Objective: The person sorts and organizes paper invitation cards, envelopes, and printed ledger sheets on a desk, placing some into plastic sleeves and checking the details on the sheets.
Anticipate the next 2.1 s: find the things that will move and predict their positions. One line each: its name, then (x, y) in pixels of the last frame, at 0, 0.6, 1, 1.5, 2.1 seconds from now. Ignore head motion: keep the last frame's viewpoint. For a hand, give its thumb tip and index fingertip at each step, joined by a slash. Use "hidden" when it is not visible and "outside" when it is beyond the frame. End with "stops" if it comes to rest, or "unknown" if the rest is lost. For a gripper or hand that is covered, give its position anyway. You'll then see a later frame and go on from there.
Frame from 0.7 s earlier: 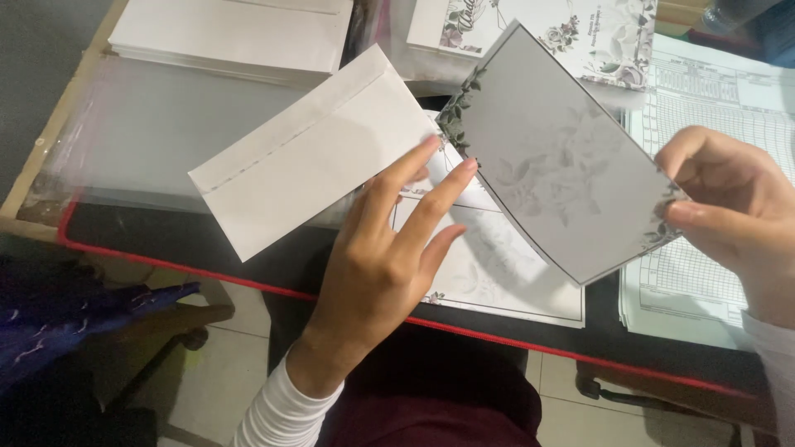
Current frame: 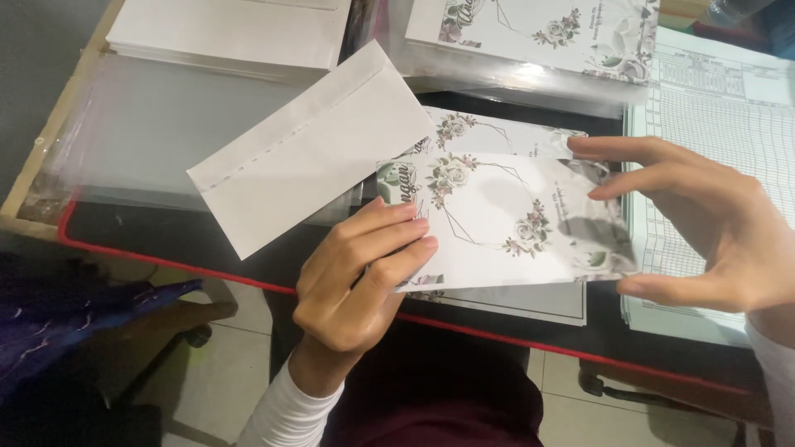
floral invitation card: (509, 223) (508, 226) (555, 193) (531, 231) (522, 224)
left hand: (422, 234)/(431, 244) (430, 243)/(394, 206) (439, 233)/(386, 194) (477, 265)/(443, 227) (477, 313)/(417, 222)
right hand: (621, 286)/(595, 201) (607, 304)/(587, 186) (668, 258)/(681, 139) (589, 195)/(592, 161) (568, 219)/(567, 162)

